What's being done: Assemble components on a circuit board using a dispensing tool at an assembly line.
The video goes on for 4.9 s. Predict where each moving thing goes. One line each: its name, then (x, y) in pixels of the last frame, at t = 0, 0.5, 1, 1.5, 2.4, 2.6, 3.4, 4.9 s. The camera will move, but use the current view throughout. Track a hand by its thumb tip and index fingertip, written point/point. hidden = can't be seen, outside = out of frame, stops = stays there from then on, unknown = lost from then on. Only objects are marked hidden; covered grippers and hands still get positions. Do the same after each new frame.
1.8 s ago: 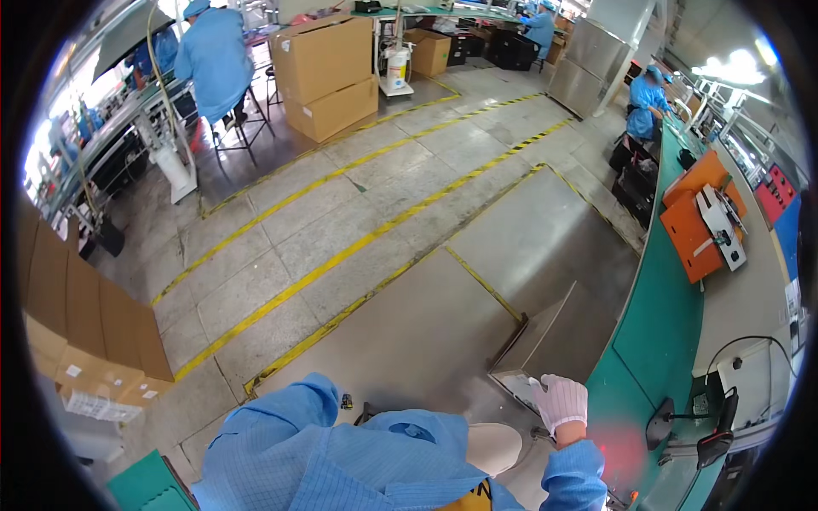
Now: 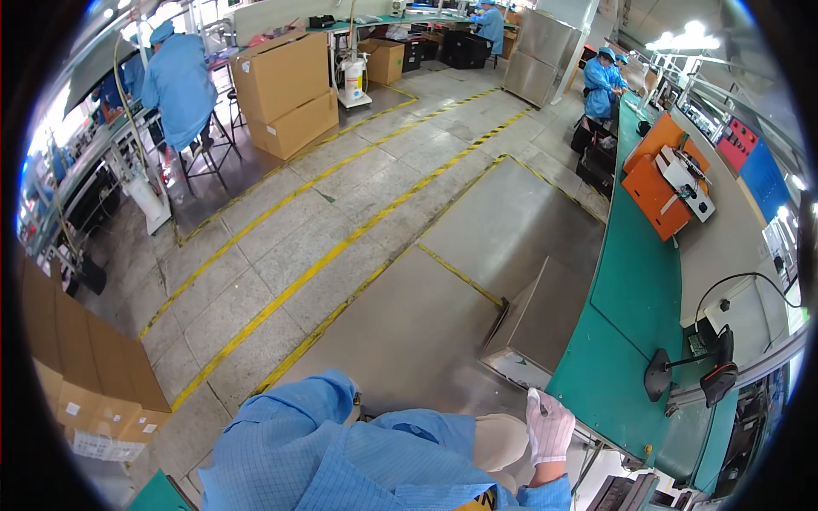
cream circuit board with green underside: (357, 400) (383, 347) (522, 484) outside outside outside outside outside
left hand: (383, 414)/(392, 406) (386, 357)/(391, 347) (512, 471)/(539, 465) outside outside outside outside outside
right hand: (532, 400)/(536, 397) (522, 419)/(525, 412) outside unknown

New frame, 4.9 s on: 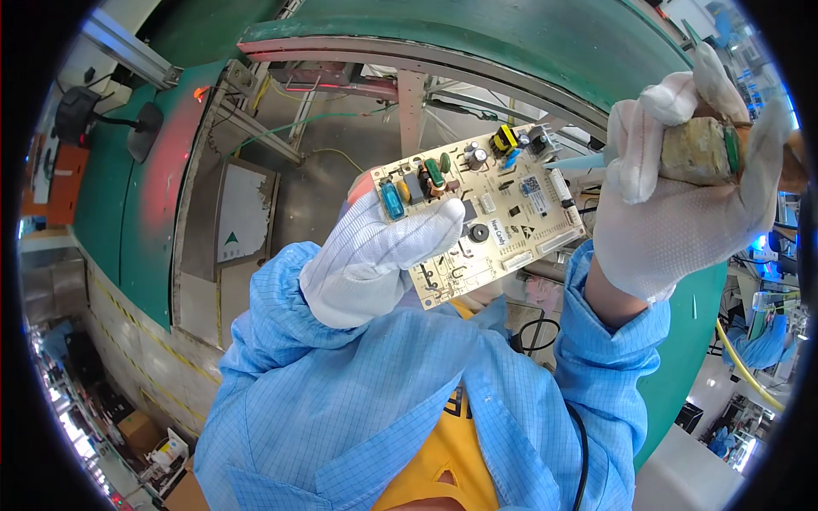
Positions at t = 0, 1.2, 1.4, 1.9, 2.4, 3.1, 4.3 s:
cream circuit board with green underside: (478, 215) (438, 196) (435, 197) (434, 195) (239, 4) (197, 23) (170, 39)
glue dispenser with blue nozzle: (716, 152) (717, 165) (716, 164) (722, 165) (733, 207) (634, 401) (634, 401)
left hand: (451, 214)/(462, 184) (399, 185)/(430, 155) (383, 179)/(423, 147) (385, 178)/(424, 150) (255, 35)/(267, 16) (213, 45)/(199, 30) (569, 58)/(562, 49)
right hand: (770, 138)/(682, 74) (782, 156)/(697, 94) (778, 159)/(706, 100) (780, 165)/(731, 126) (774, 212)/(741, 168) (695, 151)/(701, 154) (592, 50)/(607, 19)

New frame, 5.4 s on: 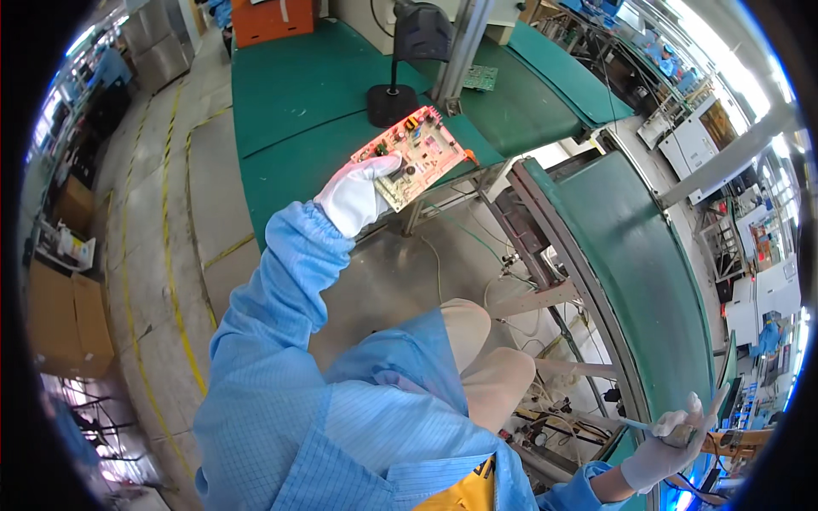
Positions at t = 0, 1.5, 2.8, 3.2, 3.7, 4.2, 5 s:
cream circuit board with green underside: (409, 157) (589, 339) (589, 393) (591, 391) (583, 387) (575, 390) (567, 385)
glue dispenser with blue nozzle: (690, 437) (681, 387) (688, 404) (691, 408) (691, 401) stops
left hand: (394, 159)/(410, 147) (574, 339)/(587, 329) (575, 410)/(586, 391) (582, 404)/(588, 395) (555, 403)/(583, 393) (537, 398)/(568, 397) (540, 383)/(556, 370)
right hand: (711, 421)/(719, 393) (717, 377)/(721, 335) (721, 379)/(709, 335) (727, 384)/(707, 341) (725, 400)/(713, 354) (722, 404)/(713, 362) (718, 401)/(709, 361)

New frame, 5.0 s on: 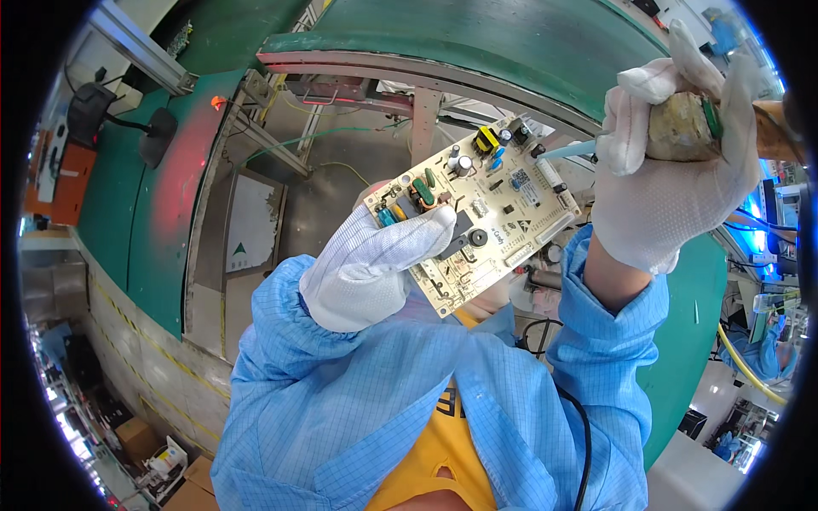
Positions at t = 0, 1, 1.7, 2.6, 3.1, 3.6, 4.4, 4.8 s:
cream circuit board with green underside: (472, 216) (455, 200) (277, 4) (191, 42) stops
cream circuit board with green underside: hidden hidden hidden (719, 163) hidden hidden (563, 26) outside
glue dispenser with blue nozzle: (699, 128) (702, 142) (719, 169) (700, 186) stops
left hand: (433, 241)/(439, 211) (407, 191)/(439, 174) (287, 19)/(288, 10) (461, 33)/outside (458, 34)/(436, 13) (465, 32)/(447, 15) (553, 32)/(544, 25) outside
right hand: (745, 115)/(654, 34) (756, 146)/(674, 53) (752, 155)/(715, 123) (706, 170)/(718, 155) (705, 154)/(710, 152) (673, 128)/(670, 129) (625, 39)/(629, 22) (723, 196)/(717, 158)

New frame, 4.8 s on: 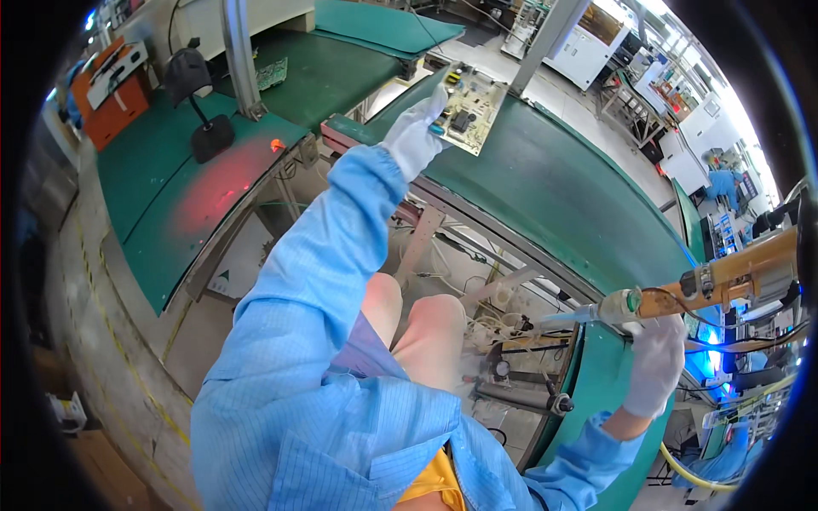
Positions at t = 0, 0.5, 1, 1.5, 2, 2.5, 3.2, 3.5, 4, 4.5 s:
cream circuit board with green underside: (468, 109) (338, 164) (232, 167) (221, 158) (212, 144) (356, 211) (446, 273) (454, 286) (463, 302) (457, 294)
glue dispenser with blue nozzle: (635, 304) (649, 309) (637, 267) (642, 276) (641, 280) (616, 260) (601, 257) (591, 240) (579, 255) (597, 256)
left hand: (449, 96)/(461, 98) (315, 173)/(326, 143) (212, 171)/(228, 154) (199, 158)/(215, 149) (190, 149)/(206, 135) (334, 213)/(358, 185) (427, 281)/(450, 246) (437, 288)/(455, 261) (447, 311)/(463, 273) (439, 295)/(454, 271)
right hand: (653, 318)/(657, 289) (669, 281)/(663, 244) (656, 244)/(642, 205) (663, 255)/(646, 217) (659, 259)/(657, 227) (648, 221)/(636, 179) (636, 216)/(606, 167) (624, 214)/(593, 152) (636, 231)/(593, 168) (635, 226)/(592, 185)

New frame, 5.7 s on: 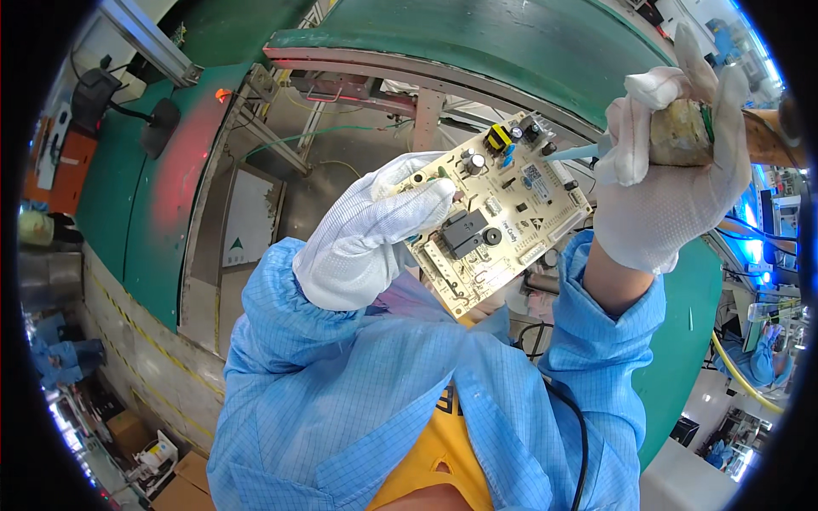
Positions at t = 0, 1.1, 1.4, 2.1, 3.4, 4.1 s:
cream circuit board with green underside: (489, 215) (474, 199) (472, 200) (330, 54) (213, 29) (213, 29)
glue dispenser with blue nozzle: (697, 134) (699, 144) (700, 146) (724, 160) hidden hidden
left hand: (442, 187)/(465, 167) (398, 165)/(437, 154) (393, 167)/(430, 152) (314, 42)/(340, 30) (513, 56)/(499, 26) (510, 50)/(489, 24)
right hand: (729, 125)/(708, 57) (740, 125)/(668, 65) (755, 147)/(688, 86) (753, 180)/(705, 87) (631, 68)/(624, 75) (645, 66)/(644, 66)

